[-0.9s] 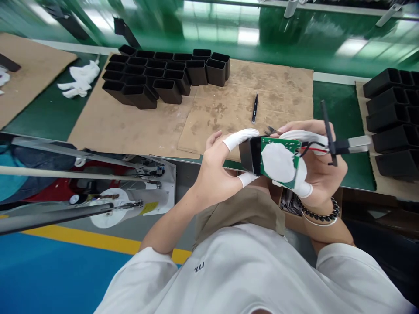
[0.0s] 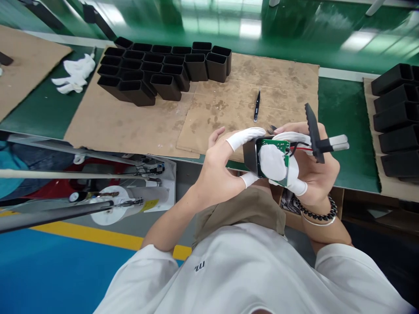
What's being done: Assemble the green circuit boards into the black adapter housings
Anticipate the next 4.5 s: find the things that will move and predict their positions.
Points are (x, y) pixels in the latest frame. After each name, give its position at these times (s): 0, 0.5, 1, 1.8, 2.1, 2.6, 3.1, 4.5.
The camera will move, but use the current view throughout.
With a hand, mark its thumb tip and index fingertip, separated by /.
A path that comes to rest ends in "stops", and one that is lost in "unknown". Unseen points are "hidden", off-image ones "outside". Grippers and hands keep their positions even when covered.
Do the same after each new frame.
green circuit board with plug cap: (274, 160) (276, 162) (277, 162) (278, 162) (276, 159) (273, 164) (271, 168) (265, 156)
left hand: (257, 168)/(261, 135) (260, 171)/(264, 138) (255, 165)/(253, 135) (258, 168)/(261, 135) (257, 167)/(261, 134) (257, 166)/(262, 134) (258, 169)/(265, 141) (256, 170)/(255, 143)

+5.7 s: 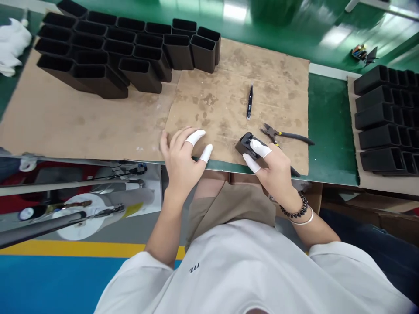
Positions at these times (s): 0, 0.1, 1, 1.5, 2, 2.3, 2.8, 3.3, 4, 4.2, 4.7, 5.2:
black adapter housing: (245, 145) (246, 145) (247, 158) (244, 154) (260, 142) (248, 145) (249, 160) (249, 162) (253, 147) (251, 143) (252, 148) (262, 154)
green circuit board with plug cap: (250, 142) (251, 142) (254, 150) (250, 147) (270, 133) (252, 141) hidden hidden (257, 144) (254, 139) (253, 145) (263, 151)
green circuit board with plug cap: (361, 54) (361, 54) (361, 54) (361, 54) (361, 54) (361, 54) (361, 54) (361, 54) (361, 54) (361, 54) (251, 16) (251, 10)
left hand: (212, 148)/(210, 133) (225, 156)/(221, 135) (249, 164)/(248, 143) (251, 163)/(242, 135) (230, 160)/(204, 121) (198, 155)/(174, 127) (263, 165)/(252, 137) (273, 173)/(244, 143) (218, 120)/(212, 93) (235, 65)/(234, 31) (241, 30)/(250, 13) (238, 16)/(236, 18)
right hand: (247, 155)/(247, 147) (246, 154)/(246, 147) (260, 163)/(255, 156) (251, 161)/(249, 153) (252, 154)/(251, 143) (247, 154)/(243, 146) (261, 149)/(238, 154) (265, 156)/(239, 164) (258, 153)/(252, 146) (252, 148)/(251, 147) (251, 151)/(247, 145) (260, 160)/(257, 156)

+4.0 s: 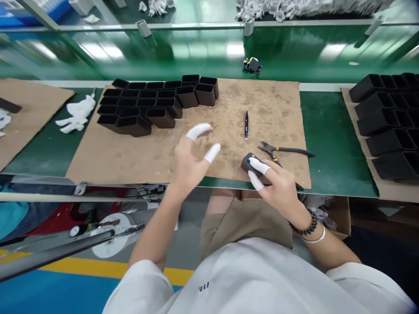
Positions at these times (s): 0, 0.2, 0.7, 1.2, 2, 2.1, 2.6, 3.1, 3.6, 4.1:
black adapter housing: (249, 164) (248, 158) (256, 154) (273, 164) (256, 190) (252, 186) (301, 171) (290, 179) (284, 179) (261, 185)
green circuit board with plug cap: (253, 161) (251, 153) (259, 149) (278, 159) (273, 186) (269, 183) (321, 165) (314, 168) (304, 174) (290, 181)
green circuit board with plug cap: (251, 65) (251, 65) (239, 62) (236, 60) (240, 98) stops
left hand: (216, 145)/(209, 126) (226, 102)/(223, 80) (234, 70)/(240, 57) (230, 63)/(229, 64) (258, 200)/(251, 157) (249, 193)/(244, 154) (234, 176)/(243, 173) (298, 197)/(284, 147) (288, 195)/(271, 139) (256, 198)/(258, 161)
right hand: (254, 170)/(249, 164) (248, 165)/(248, 164) (249, 168)/(244, 162) (256, 175)/(253, 173) (247, 183)/(261, 177) (247, 182)/(258, 174) (306, 163)/(314, 160) (290, 163)/(264, 161) (299, 182)/(286, 167) (287, 172)/(280, 165)

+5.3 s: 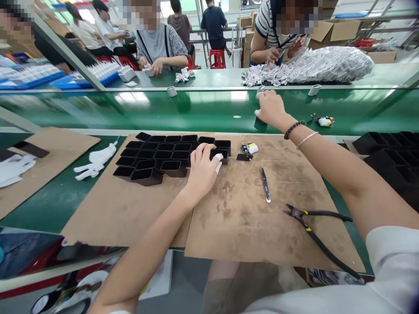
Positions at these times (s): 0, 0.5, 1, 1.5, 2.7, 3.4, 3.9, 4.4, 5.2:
black adapter housing: (220, 157) (236, 174) (247, 186) (257, 198) (290, 226) outside outside outside (296, 312)
green circuit board with plug cap: (324, 121) (324, 121) (302, 121) (344, 148) hidden hidden hidden hidden outside
left hand: (215, 162)/(221, 159) (229, 176)/(236, 176) (238, 191)/(246, 174) (250, 216)/(256, 182) (303, 234)/(281, 196) outside/(330, 255) outside/(320, 250) outside/(314, 244) outside/(305, 247)
right hand: (249, 120)/(252, 113) (273, 139)/(274, 138) (305, 128)/(302, 122) (330, 145)/(321, 142) (317, 262)/(312, 207) outside/(365, 307) outside/(343, 294) outside/(317, 281) outside/(313, 281)

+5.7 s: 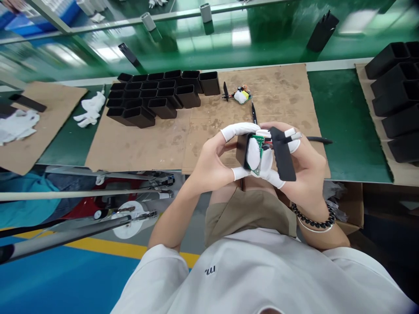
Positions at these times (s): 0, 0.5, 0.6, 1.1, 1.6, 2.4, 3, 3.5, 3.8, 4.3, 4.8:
green circuit board with plug cap: (255, 154) (260, 159) (261, 158) (259, 158) (260, 155) (260, 157) (254, 153) (249, 148) (248, 149) (245, 148) (242, 148)
left hand: (266, 182)/(259, 130) (264, 184)/(262, 132) (263, 181)/(261, 132) (265, 181)/(261, 131) (272, 179)/(263, 131) (269, 176)/(262, 134) (265, 174)/(257, 132) (252, 159)/(248, 132) (250, 162)/(246, 138) (251, 163)/(242, 142) (219, 163)/(216, 146)
right hand: (250, 174)/(260, 145) (250, 184)/(263, 145) (251, 183)/(263, 146) (252, 181)/(262, 147) (255, 174)/(263, 139) (256, 174)/(262, 147) (249, 168)/(259, 128) (254, 146)/(251, 129) (252, 153)/(242, 143) (243, 157)/(239, 150) (242, 163)/(235, 149)

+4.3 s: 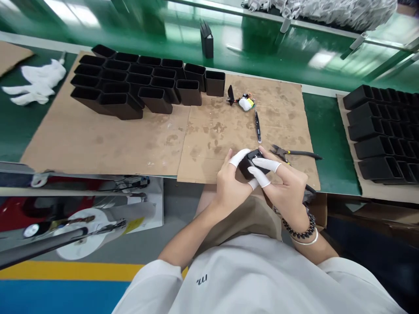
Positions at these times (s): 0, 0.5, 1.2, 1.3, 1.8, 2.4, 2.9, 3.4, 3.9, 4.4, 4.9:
black adapter housing: (249, 165) (248, 163) (249, 165) (249, 166) (253, 168) (255, 169) (254, 169) (253, 168) (254, 165) (254, 166) (258, 167)
left hand: (256, 173)/(250, 151) (221, 170)/(220, 153) (214, 166)/(211, 154) (232, 175)/(225, 151) (251, 175)/(242, 150) (250, 175)/(247, 155) (250, 175)/(249, 155) (257, 177)/(256, 158) (260, 170)/(251, 156) (258, 170)/(249, 156) (255, 175)/(256, 153)
right hand: (253, 168)/(251, 161) (249, 173)/(249, 161) (247, 174)/(244, 165) (245, 176)/(242, 165) (257, 176)/(259, 154) (260, 176)/(264, 153) (265, 178)/(263, 162) (262, 177)/(263, 160) (264, 181)/(264, 161) (262, 186)/(270, 156) (273, 174)/(284, 147)

